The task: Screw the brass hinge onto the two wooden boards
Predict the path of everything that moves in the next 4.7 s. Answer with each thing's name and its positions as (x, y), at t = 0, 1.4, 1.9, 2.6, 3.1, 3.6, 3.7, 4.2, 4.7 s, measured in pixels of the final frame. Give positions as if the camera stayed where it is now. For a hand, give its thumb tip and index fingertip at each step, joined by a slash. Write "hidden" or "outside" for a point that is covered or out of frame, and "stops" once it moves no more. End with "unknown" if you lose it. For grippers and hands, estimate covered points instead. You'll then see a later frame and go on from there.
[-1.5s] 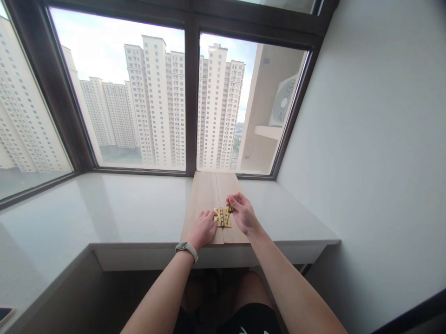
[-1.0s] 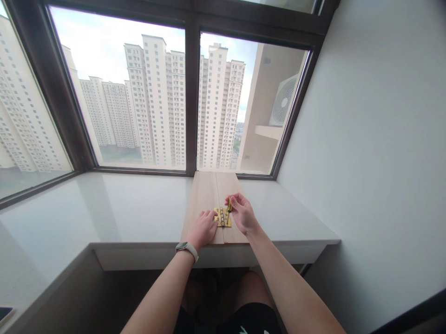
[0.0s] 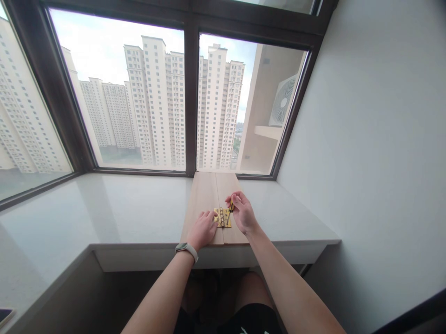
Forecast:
right hand: (235, 195)/(232, 198) (231, 200)/(231, 202) (235, 196)/(232, 200) (236, 196)/(232, 199) (233, 198)/(231, 201) (237, 195)/(231, 201) (236, 196)/(230, 201) (234, 198)/(232, 199) (236, 204)/(234, 203)

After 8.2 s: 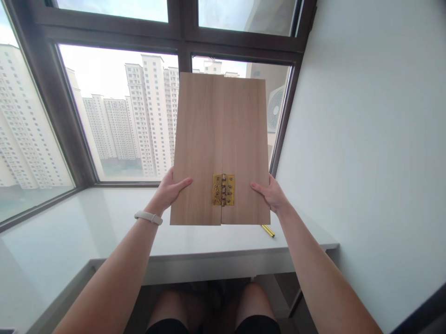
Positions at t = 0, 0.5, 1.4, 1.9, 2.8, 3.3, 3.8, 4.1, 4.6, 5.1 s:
two wooden boards joined by a brass hinge: (222, 150) (226, 136) (221, 140) (225, 129) (226, 145) (222, 143) (223, 167) (222, 186) (220, 214) (219, 213)
left hand: (192, 178)/(187, 166) (195, 180)/(185, 173) (188, 186)/(179, 171) (199, 187)/(187, 187) (190, 189)/(181, 174) (206, 198)/(199, 197) (194, 197)/(186, 188) (194, 202)/(190, 193) (199, 219)/(196, 217) (199, 218)/(196, 220)
right hand: (253, 184)/(256, 174) (250, 185)/(259, 177) (256, 190)/(259, 179) (243, 191)/(253, 188) (259, 193)/(262, 182) (236, 200)/(241, 198) (251, 202)/(257, 192) (253, 207)/(254, 197) (245, 219)/(245, 217) (240, 218)/(241, 219)

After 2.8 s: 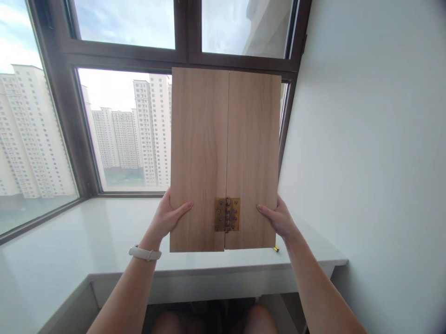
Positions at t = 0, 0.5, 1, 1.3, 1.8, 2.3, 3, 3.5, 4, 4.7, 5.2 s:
yellow and black screwdriver: (275, 248) (275, 248) (275, 248) (275, 248) (275, 248) (275, 248) (275, 248) (275, 248) (275, 248) (261, 237) (268, 240)
two wooden boards joined by a brass hinge: (226, 161) (223, 158) (223, 180) (223, 199) (221, 227) (221, 226) (221, 226) (221, 229) (221, 229) (221, 229) (230, 229)
left hand: (192, 201)/(184, 187) (208, 210)/(201, 209) (195, 209)/(188, 200) (195, 214)/(192, 205) (200, 231)/(197, 229) (200, 230)/(197, 232) (202, 228)/(192, 226) (199, 229)/(193, 229) (198, 230)/(192, 229) (197, 241)/(192, 231) (211, 246)/(207, 233)
right hand: (260, 206)/(263, 194) (237, 213)/(242, 210) (253, 215)/(259, 203) (254, 219)/(255, 209) (247, 232)/(247, 229) (242, 231)/(243, 231) (241, 231)/(247, 227) (242, 228)/(249, 231) (247, 228)/(252, 227) (261, 241)/(262, 240) (271, 244)/(273, 244)

